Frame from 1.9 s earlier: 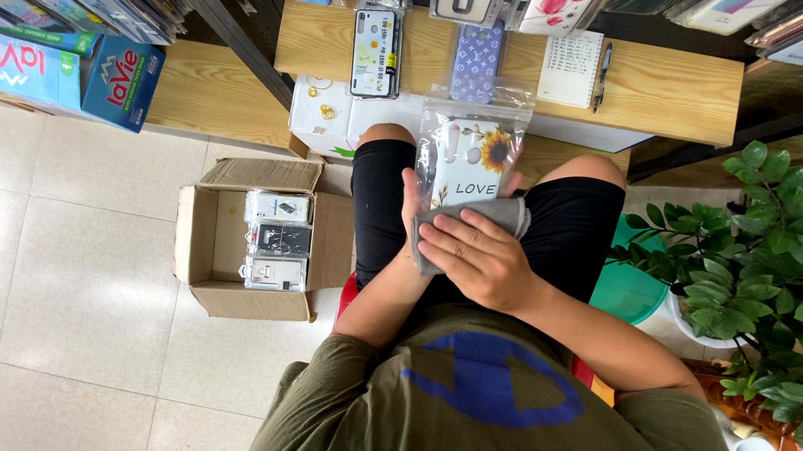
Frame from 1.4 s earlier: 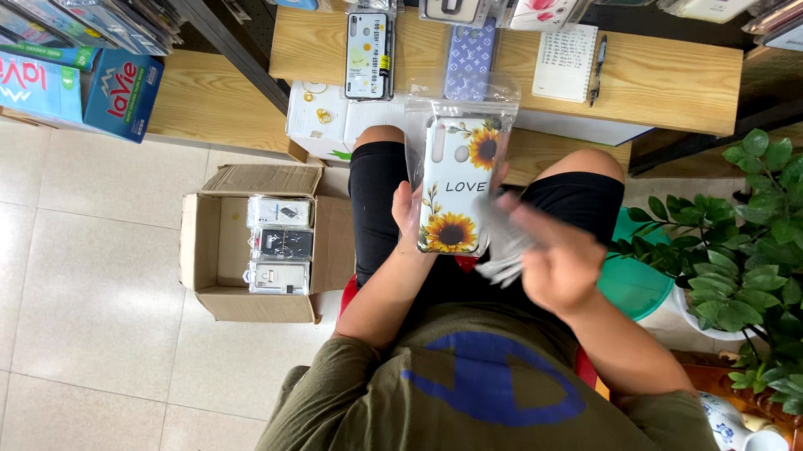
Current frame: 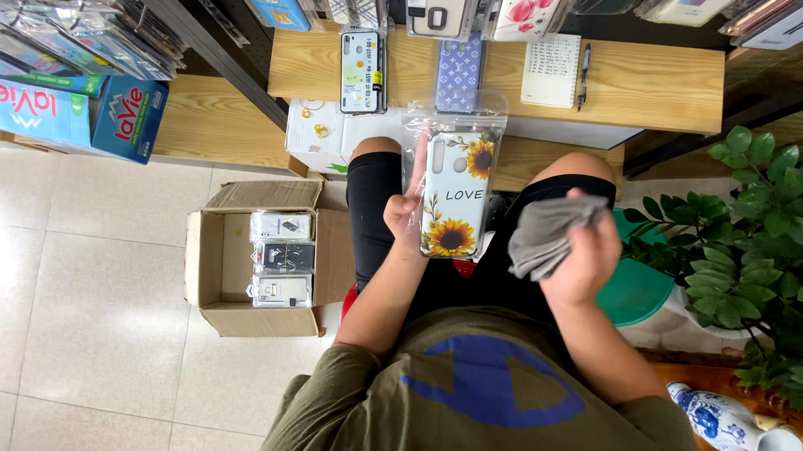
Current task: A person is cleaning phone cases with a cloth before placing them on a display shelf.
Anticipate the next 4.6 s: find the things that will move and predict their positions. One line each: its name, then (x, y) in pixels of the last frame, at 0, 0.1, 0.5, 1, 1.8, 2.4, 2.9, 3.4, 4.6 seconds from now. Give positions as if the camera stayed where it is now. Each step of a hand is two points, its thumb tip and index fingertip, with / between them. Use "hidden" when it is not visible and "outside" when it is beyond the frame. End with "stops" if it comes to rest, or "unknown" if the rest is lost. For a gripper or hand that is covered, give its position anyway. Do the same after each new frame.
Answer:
gray cleaning cloth: (550, 234) (554, 222) (515, 229) (509, 205) (501, 207) (501, 209) (499, 204) (525, 187) (493, 182)
sunflower LOVE phone case: (457, 193) (457, 194) (479, 188) (468, 142) (463, 71) stops
daisy phone case with lettering: (361, 73) (361, 73) (361, 73) (361, 73) (369, 56) (358, 61) (365, 101) (494, 146) (489, 179)
left hand: (410, 209)/(424, 130) (410, 211)/(426, 129) (433, 211)/(450, 132) (468, 150)/(461, 137) (385, 90)/(346, 62) (368, 107)/(328, 66) (387, 149)/(328, 118) (480, 179)/(469, 163) (427, 207)/(470, 165)
right hand: (562, 228)/(560, 199) (583, 211)/(573, 182) (506, 197)/(504, 189) (505, 168)/(502, 165) (499, 180)/(495, 179) (496, 180)/(495, 181) (496, 181)/(495, 181) (536, 167)/(530, 153) (464, 213)/(448, 185)

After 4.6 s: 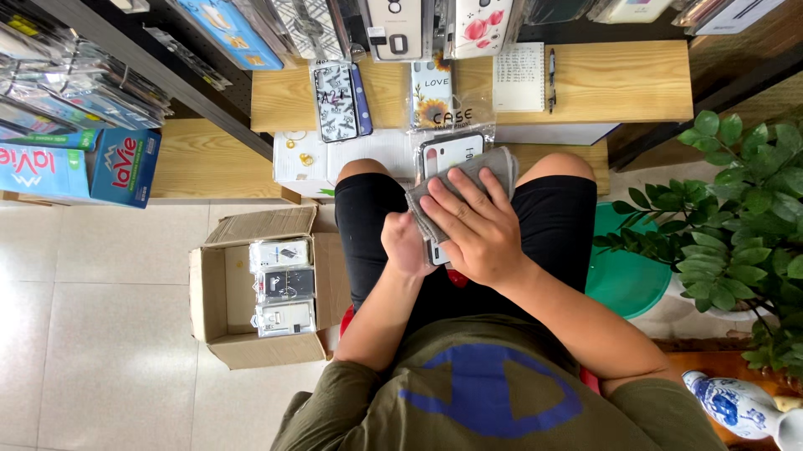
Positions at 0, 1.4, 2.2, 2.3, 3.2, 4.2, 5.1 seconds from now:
gray cleaning cloth: (462, 192) (448, 192) (447, 186) (472, 158) (455, 252) (442, 169) (450, 266)
daisy phone case with lettering: (454, 190) (460, 240) (456, 251) (455, 249) (399, 207) (445, 227) (407, 187)
left hand: (405, 222)/(441, 178) (455, 247)/(449, 191) (466, 242)/(464, 187) (470, 243)/(462, 175) (400, 181)/(381, 147) (416, 215)/(445, 186) (385, 178)/(385, 148)
right hand: (437, 225)/(419, 200) (446, 220)/(430, 183) (442, 205)/(427, 171) (467, 178)/(454, 152) (452, 271)/(443, 254) (412, 215)/(404, 186) (469, 319)/(433, 288)

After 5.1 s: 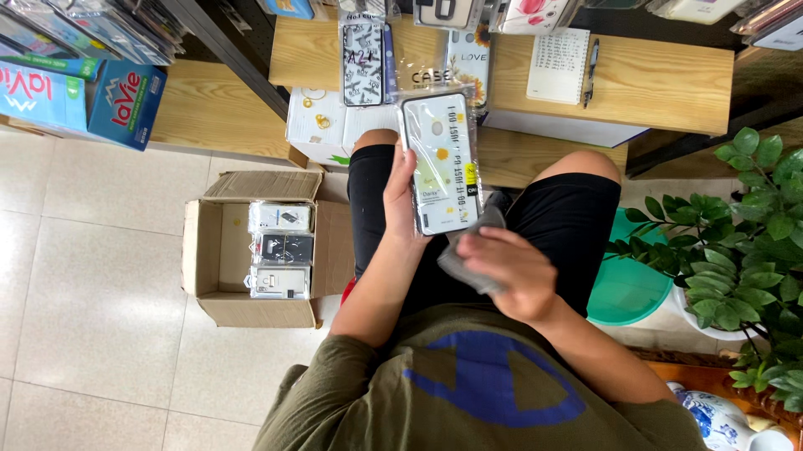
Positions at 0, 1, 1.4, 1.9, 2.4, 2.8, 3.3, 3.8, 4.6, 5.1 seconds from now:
gray cleaning cloth: (474, 251) (469, 215) (476, 148) (522, 173) (483, 181) (538, 174) (508, 182) (502, 197) (519, 183) (514, 186)
daisy phone case with lettering: (442, 163) (469, 192) (477, 208) (484, 206) (496, 241) (490, 222) (480, 173) (464, 89) (470, 50) (470, 50)
left hand: (412, 151)/(415, 119) (446, 166)/(481, 145) (436, 189)/(462, 156) (456, 201)/(456, 123) (480, 245)/(487, 229) (478, 213)/(490, 140) (450, 151)/(472, 143) (436, 76)/(438, 87) (432, 82)/(418, 55) (356, 86)/(336, 86)
right hand: (489, 307)/(452, 271) (461, 252)/(429, 216) (487, 164)/(459, 140) (533, 181)/(532, 159) (474, 207)/(466, 166) (562, 151)/(547, 149) (529, 154)/(512, 149) (509, 171)/(496, 168) (527, 166)/(517, 152) (534, 163)/(519, 165)

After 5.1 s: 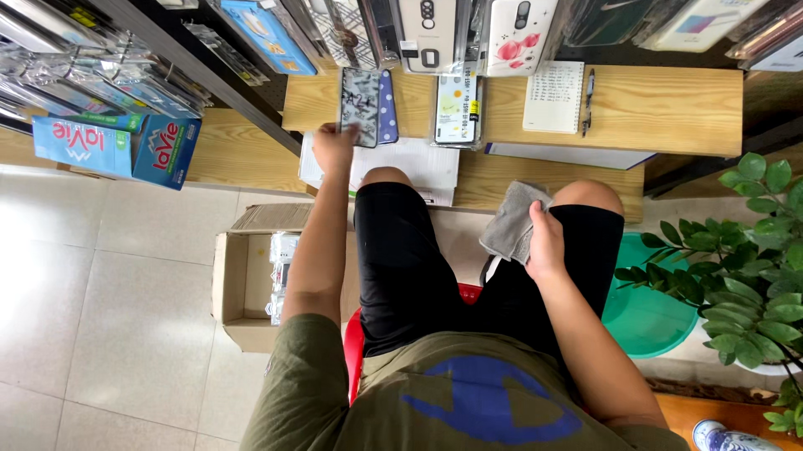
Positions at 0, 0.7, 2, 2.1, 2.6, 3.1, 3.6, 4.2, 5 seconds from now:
gray cleaning cloth: (514, 223) (546, 199) (454, 298) (453, 302) (461, 226) (511, 259) (458, 248) (527, 219) (434, 289)
black-and-white BOY phone case marked A21: (359, 106) (454, 191) (451, 209) (447, 205) (458, 204) (439, 236) (466, 287) (456, 272) (427, 237)
left hand: (363, 131)/(345, 131) (441, 235)/(445, 181) (433, 220)/(438, 169) (433, 218)/(438, 167) (420, 226)/(443, 188) (445, 228)/(438, 177) (468, 279)/(478, 271) (462, 265)/(453, 205) (408, 218)/(455, 225)
right hand: (531, 201)/(519, 202) (552, 189)/(565, 200) (446, 319)/(425, 305) (470, 324)/(442, 299) (439, 252)/(413, 232) (518, 260)/(502, 238) (442, 278)/(417, 250) (523, 229)/(511, 201) (424, 295)/(408, 286)

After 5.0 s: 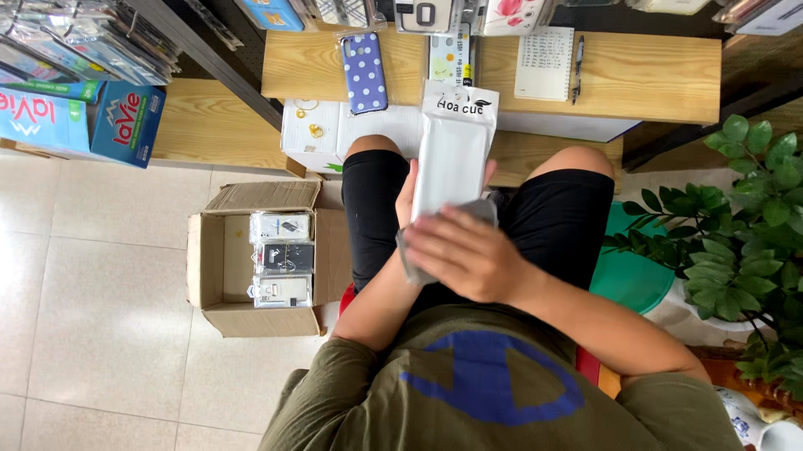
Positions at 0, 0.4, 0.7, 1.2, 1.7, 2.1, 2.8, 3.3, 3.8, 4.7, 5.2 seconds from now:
gray cleaning cloth: (444, 238) (456, 148) (493, 103) (503, 174) (494, 184) (499, 183) (504, 120) (470, 218) (468, 116) (492, 166) (468, 178)
black-and-white BOY phone case marked A21: (450, 169) (463, 190) (475, 187) (453, 65) stops
purple polka-dot phone case: (364, 73) (364, 73) (364, 73) (364, 73) (365, 61) (362, 85) (490, 174) (472, 141) (470, 184) (478, 224) (483, 244)
left hand: (412, 169)/(463, 173) (412, 172)/(455, 152) (455, 213)/(461, 127) (467, 89)/(457, 54) (376, 75)/(342, 59) (353, 119)/(349, 100) (458, 236)/(474, 156) (401, 165)/(437, 110) (455, 214)/(451, 147) (448, 242)/(460, 181) (463, 232)/(472, 198)
right hand: (433, 245)/(417, 237) (457, 168)/(433, 142) (502, 110)/(493, 86) (515, 155)/(510, 149) (498, 169)/(493, 166) (502, 166)/(497, 163) (490, 139)/(476, 106) (444, 241)/(417, 226) (461, 113)/(461, 90) (506, 181)/(494, 162) (451, 227)/(430, 178)

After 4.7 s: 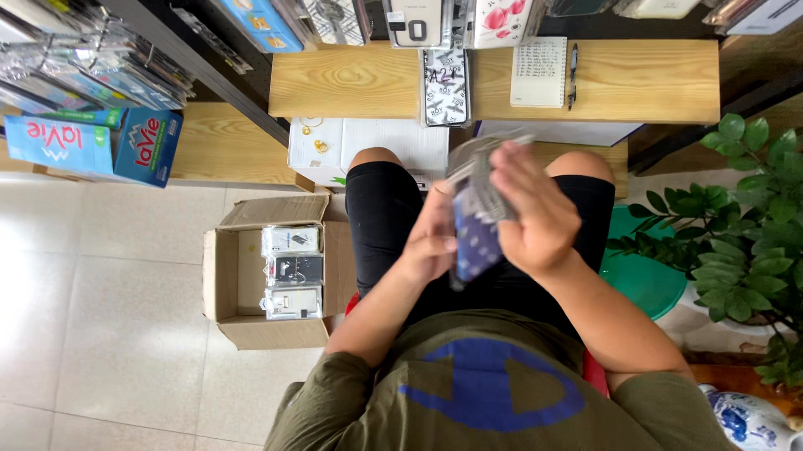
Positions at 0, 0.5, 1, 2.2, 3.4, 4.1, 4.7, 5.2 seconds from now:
gray cleaning cloth: (487, 175) (470, 186) (520, 189) (486, 158) (480, 164) (520, 179) (614, 77) (631, 69)
purple polka-dot phone case: (477, 232) (480, 251) (458, 199) (512, 260) (476, 235) (463, 235) (435, 171) (460, 126)
left hand: (451, 251)/(461, 191) (464, 240)/(472, 207) (436, 168)/(386, 132) (478, 248)/(496, 243) (439, 226)/(450, 163) (447, 249)/(457, 169) (414, 160)/(412, 127) (454, 121)/(441, 103)
right hand: (500, 189)/(488, 171) (448, 236)/(427, 189) (517, 162)/(504, 153) (530, 127)/(500, 103) (481, 191)/(465, 159) (518, 163)/(512, 156) (628, 68)/(656, 63) (467, 141)/(468, 120)

